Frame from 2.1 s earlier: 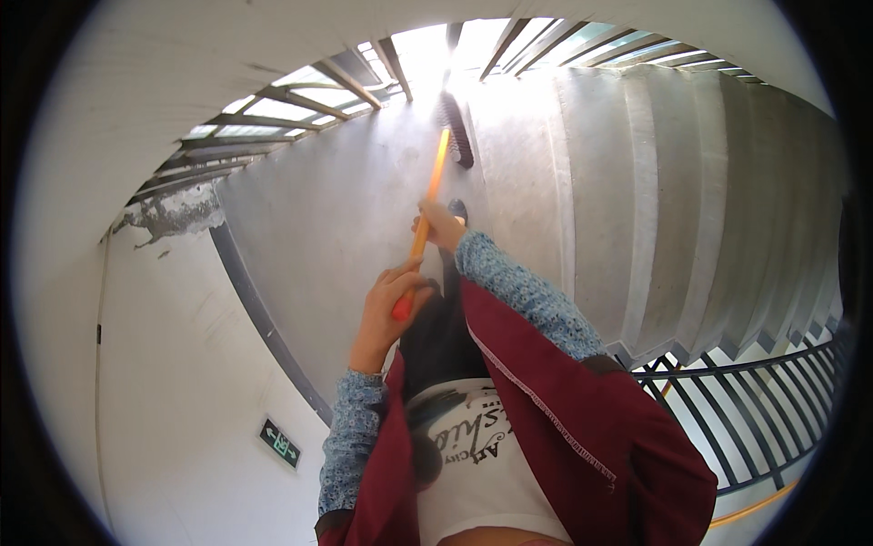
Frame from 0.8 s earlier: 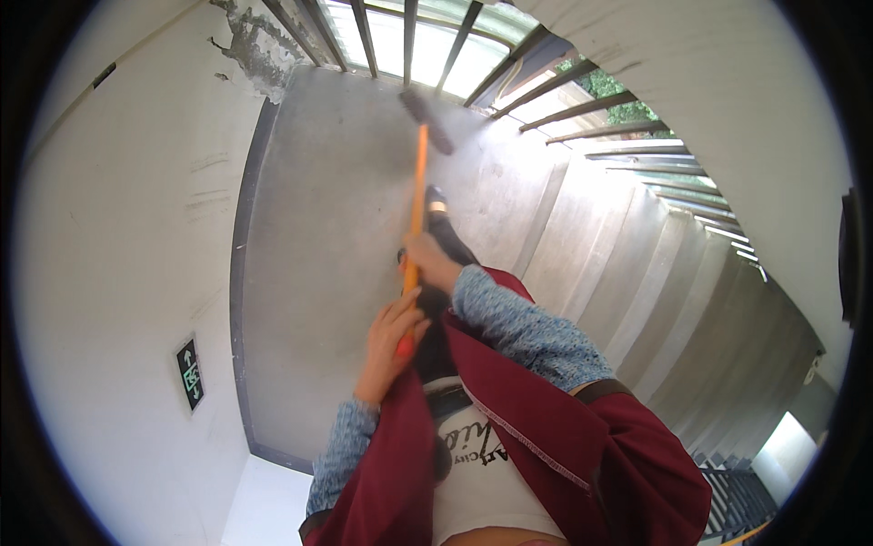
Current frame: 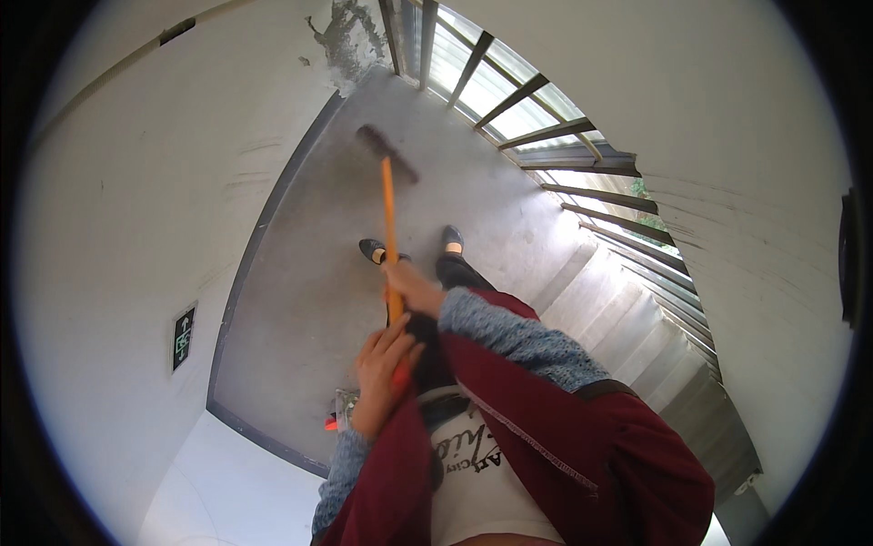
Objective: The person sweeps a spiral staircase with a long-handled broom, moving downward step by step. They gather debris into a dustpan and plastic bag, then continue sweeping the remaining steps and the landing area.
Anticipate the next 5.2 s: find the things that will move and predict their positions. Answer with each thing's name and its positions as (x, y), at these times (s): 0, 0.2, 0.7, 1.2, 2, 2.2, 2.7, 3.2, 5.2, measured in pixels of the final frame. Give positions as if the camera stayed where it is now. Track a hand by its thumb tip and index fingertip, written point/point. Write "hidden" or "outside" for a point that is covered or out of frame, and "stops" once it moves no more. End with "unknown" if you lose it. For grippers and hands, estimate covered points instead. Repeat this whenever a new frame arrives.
orange-handled broom: (390, 218) (413, 169) (281, 272) (359, 116) (348, 126) (357, 116) (348, 132) (288, 235) (234, 316)
left hand: (416, 350)/(409, 342) (415, 279)/(408, 268) (305, 346)/(297, 341) (356, 208)/(348, 199) (358, 233)/(350, 222) (364, 219)/(355, 209) (354, 241)/(345, 232) (323, 336)/(313, 332) (241, 360)/(245, 361)
right hand: (380, 263)/(381, 273) (402, 197)/(400, 210) (287, 295)/(292, 302) (359, 153)/(360, 161) (357, 179)/(358, 187) (362, 171)/(362, 177) (349, 185)/(353, 197) (311, 276)/(315, 276) (267, 328)/(270, 322)

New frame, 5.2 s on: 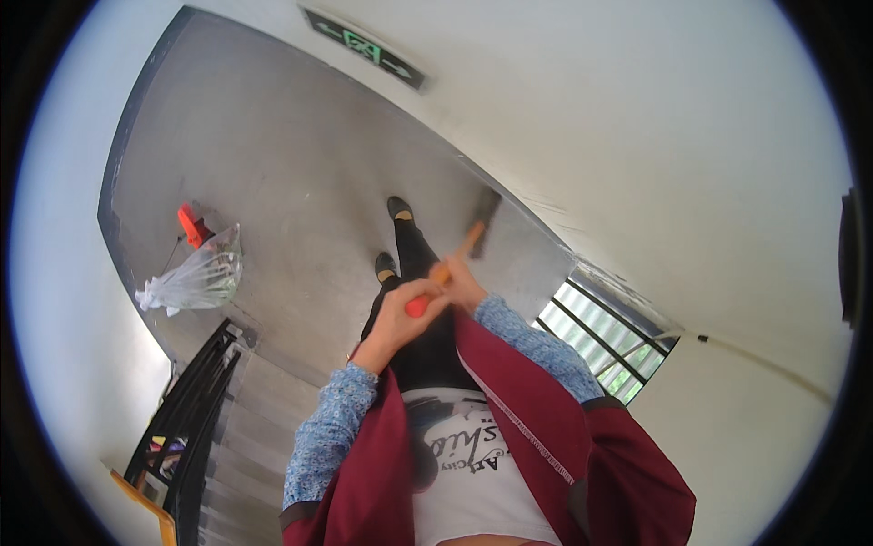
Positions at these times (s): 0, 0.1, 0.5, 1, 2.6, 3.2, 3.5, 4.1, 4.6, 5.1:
orange-handled broom: (465, 247) (422, 213) (309, 175) (275, 212) (390, 277) (382, 393) (365, 411) (303, 388) (254, 360) (234, 271)
left hand: (442, 300)/(434, 297) (412, 282)/(407, 278) (372, 286)/(365, 283) (370, 289)/(355, 290) (430, 389)/(420, 386) (400, 434)/(395, 432) (412, 445)/(408, 442) (354, 432)/(350, 429) (305, 409)/(301, 404) (246, 393)/(243, 388)
right hand: (427, 266)/(431, 266) (405, 230)/(404, 237) (324, 212)/(328, 223) (304, 220)/(311, 232) (423, 253)/(435, 238) (394, 378)/(400, 368) (370, 403)/(375, 396) (303, 374)/(314, 369) (259, 348)/(268, 345) (248, 260)/(257, 256)

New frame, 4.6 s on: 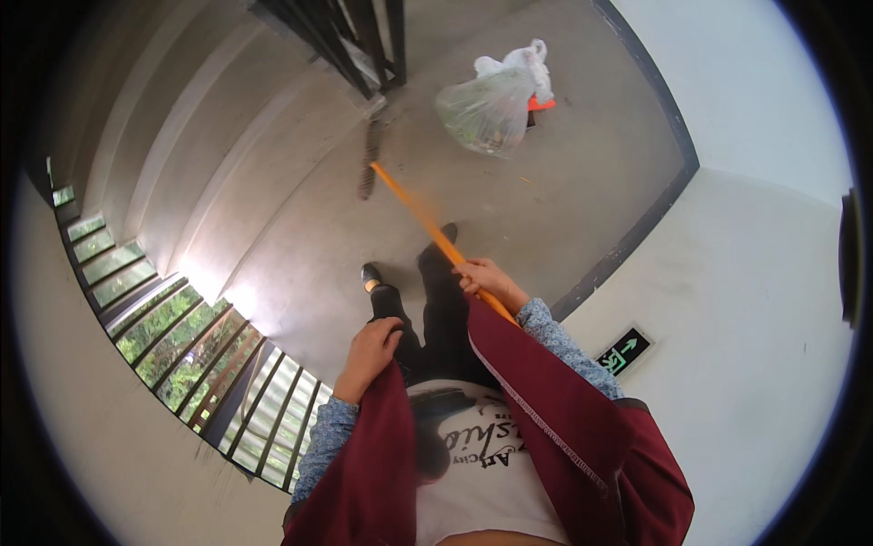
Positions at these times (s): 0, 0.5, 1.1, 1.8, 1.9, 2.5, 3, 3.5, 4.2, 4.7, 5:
orange-handled broom: (428, 224) (526, 240) (529, 287) (591, 172) (593, 183) (554, 166) (575, 245) (588, 277) (626, 191) (598, 249) (602, 239)
dustpan with plastic bag and red brush: (499, 104) (499, 104) (499, 104) (498, 106) (496, 108) (490, 73) (481, 73) (493, 73) (501, 71) (505, 58) (514, 46)
left hand: (399, 332)/(398, 320) (437, 264)/(438, 254) (498, 94)/(496, 95) (499, 69)/(488, 73) (493, 74)/(488, 77) (487, 34)/(493, 42) (468, 16)/(474, 25) (482, 2)/(483, 10) (497, 15)/(493, 19) (505, 24)/(499, 17) (518, 17)/(519, 9)
right hand: (457, 260)/(454, 268) (540, 282)/(538, 290) (513, 336)/(505, 344) (575, 195)/(569, 198) (575, 209)/(570, 213) (552, 175)/(545, 176) (552, 258)/(550, 265) (582, 275)/(579, 274) (615, 206)/(612, 211) (583, 249)/(580, 252) (582, 250)/(580, 255)

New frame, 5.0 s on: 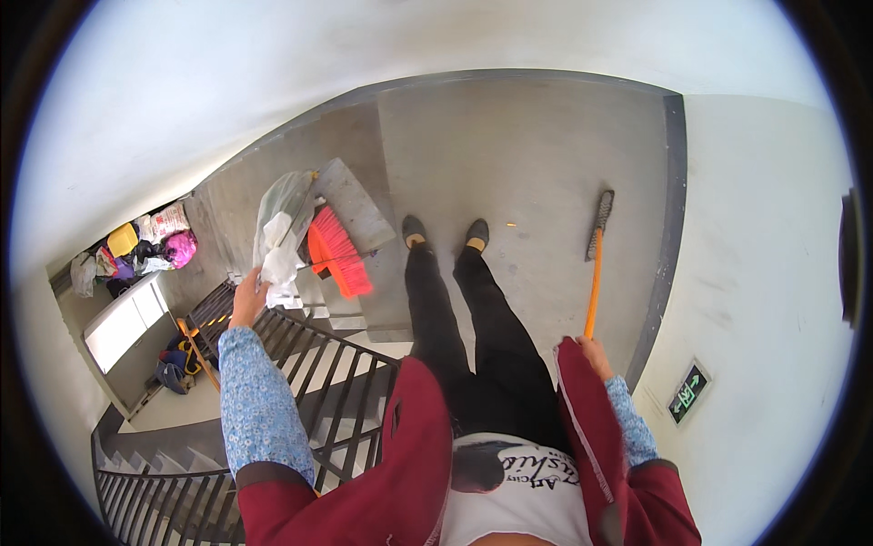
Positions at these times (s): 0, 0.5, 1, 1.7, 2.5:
orange-handled broom: (595, 284) (575, 292) (568, 284) (575, 280) hidden
dustpan with plastic bag and red brush: (316, 238) (326, 179) (334, 161) stops
left hand: (267, 284)/(260, 269) (303, 208)/(301, 195) (318, 185)/(314, 165) (404, 356)/(410, 345) outside
right hand: (576, 337)/(579, 340) (557, 345)/(553, 354) (548, 333)/(546, 342) (562, 278)/(560, 287) (601, 259)/(603, 264)

